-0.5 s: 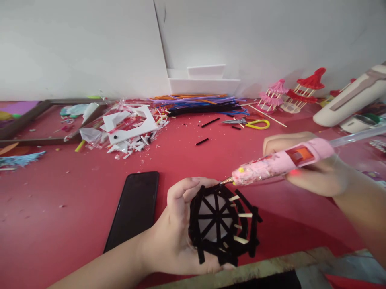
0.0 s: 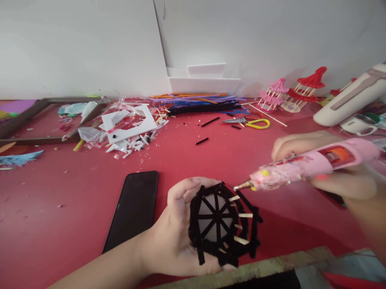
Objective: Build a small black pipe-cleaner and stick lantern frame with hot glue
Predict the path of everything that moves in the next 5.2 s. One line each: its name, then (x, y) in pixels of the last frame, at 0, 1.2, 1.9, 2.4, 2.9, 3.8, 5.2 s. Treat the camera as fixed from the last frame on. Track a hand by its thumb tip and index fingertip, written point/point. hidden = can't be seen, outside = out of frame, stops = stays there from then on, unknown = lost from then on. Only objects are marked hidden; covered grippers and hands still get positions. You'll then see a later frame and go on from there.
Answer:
black pipe-cleaner and stick lantern frame: (224, 224) (224, 224) (224, 224) (223, 224) (224, 224) (223, 224) (212, 204)
pink hot glue gun: (309, 165) (311, 171) (306, 172) (288, 163) (281, 143) (238, 153) (238, 155)
short black pipe-cleaner piece: (202, 140) (202, 140) (202, 140) (202, 140) (202, 140) (202, 140) (212, 173)
left hand: outside/(201, 185) outside/(202, 186) (230, 284)/(200, 183) (229, 283)/(201, 184) (231, 281)/(202, 183) outside/(204, 186) (225, 239)/(192, 180)
right hand: (300, 174)/(300, 177) (303, 173)/(307, 178) (292, 178)/(288, 177) (287, 170)/(296, 173) (276, 154)/(271, 157) (242, 155)/(259, 166) (217, 175)/(221, 176)

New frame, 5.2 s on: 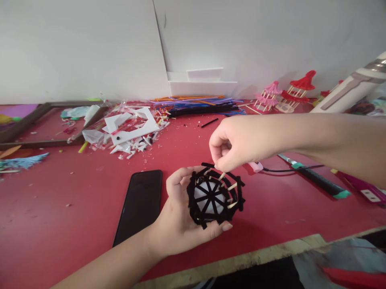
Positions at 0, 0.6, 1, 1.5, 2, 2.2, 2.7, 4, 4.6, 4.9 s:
right hand: (219, 170)/(223, 171) (217, 171)/(222, 168) (234, 178)/(212, 167) (232, 176)/(199, 166) (234, 172)/(200, 171) (234, 173)/(201, 171) (231, 167)/(198, 172) (238, 173)/(230, 176) stops

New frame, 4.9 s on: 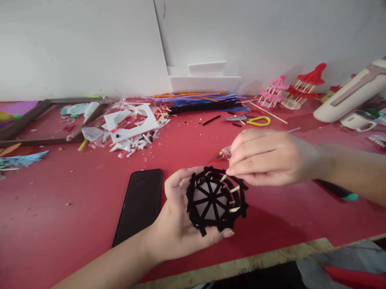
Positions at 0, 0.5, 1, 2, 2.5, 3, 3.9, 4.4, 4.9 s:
black pipe-cleaner and stick lantern frame: (217, 200) (216, 200) (216, 200) (210, 192) (201, 176) (197, 172) (189, 164) (192, 160) (204, 137)
pink hot glue gun: (229, 153) (229, 153) (234, 151) (242, 148) (250, 131) (259, 127) (271, 131) stops
yellow-handled scissors: (248, 120) (248, 120) (248, 120) (248, 120) (248, 120) (248, 120) (248, 120) (283, 114) (285, 127)
left hand: (230, 237)/(199, 176) (230, 235)/(199, 176) (230, 235)/(201, 175) (214, 218)/(191, 172) (213, 204)/(183, 158) unknown
right hand: (240, 177)/(233, 180) (234, 171)/(214, 176) (239, 173)/(213, 179) (245, 161)/(250, 154) (256, 140)/(257, 138) (260, 137)/(258, 133) (245, 115)/(245, 109) (270, 135)/(280, 135) (241, 155)/(247, 157)

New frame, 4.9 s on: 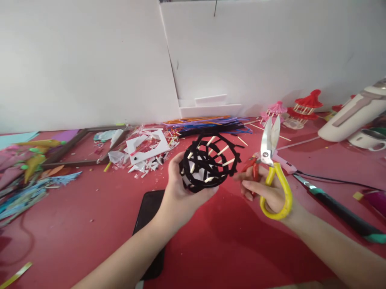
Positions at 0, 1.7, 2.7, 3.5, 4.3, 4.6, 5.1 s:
black pipe-cleaner and stick lantern frame: (209, 163) (188, 169) (193, 172) (193, 171) (201, 181) stops
yellow-handled scissors: (269, 165) (270, 171) (253, 180) (253, 182) (254, 177) (253, 179) (255, 176)
left hand: (215, 185)/(190, 156) (171, 175)/(158, 152) (188, 197)/(164, 165) (187, 194)/(166, 163) (188, 195)/(176, 163) (187, 192)/(176, 161) (188, 190)/(175, 160)
right hand: (243, 179)/(251, 180) (256, 175)/(265, 172) (243, 186)/(266, 185) (246, 185)/(264, 187) (250, 178)/(269, 183) stops

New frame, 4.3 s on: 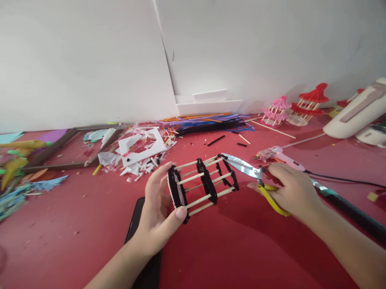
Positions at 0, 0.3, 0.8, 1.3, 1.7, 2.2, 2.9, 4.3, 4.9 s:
black pipe-cleaner and stick lantern frame: (201, 186) (201, 186) (201, 183) (187, 173) (198, 179) (204, 184) (205, 185) (186, 170) (188, 172)
left hand: (186, 205)/(171, 165) (185, 201)/(172, 163) (186, 197)/(170, 162) (157, 176)/(156, 160) (168, 172)/(183, 169) (174, 174)/(195, 174) (176, 175)/(197, 175) (176, 193)/(180, 166) (197, 201)/(160, 164)
right hand: (255, 180)/(277, 185) (255, 181)/(277, 188) (253, 180)/(276, 187) (249, 188)/(272, 187) (252, 185)/(272, 183) (255, 182)/(274, 183) (255, 182)/(276, 187) (253, 185)/(269, 180) (253, 184)/(267, 182)

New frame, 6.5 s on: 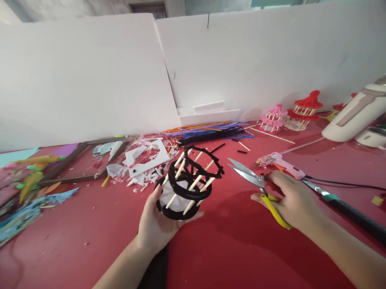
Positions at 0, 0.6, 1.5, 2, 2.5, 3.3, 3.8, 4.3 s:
black pipe-cleaner and stick lantern frame: (189, 182) (195, 190) (195, 192) (190, 186) (182, 196) (182, 198) (183, 198) hidden
yellow-handled scissors: (263, 188) (260, 191) (261, 191) (263, 188) (258, 206) (260, 211) stops
left hand: (164, 188)/(181, 176) (171, 188)/(199, 188) (173, 189)/(201, 192) (164, 185)/(189, 182) (154, 184)/(165, 169) (154, 185)/(162, 164) (156, 186)/(165, 172) unknown
right hand: (254, 192)/(273, 192) (252, 194)/(270, 193) (255, 195)/(274, 196) (251, 193)/(270, 195) (245, 212)/(265, 212) (247, 226)/(270, 221) (244, 225)/(270, 219) (243, 220)/(271, 220)

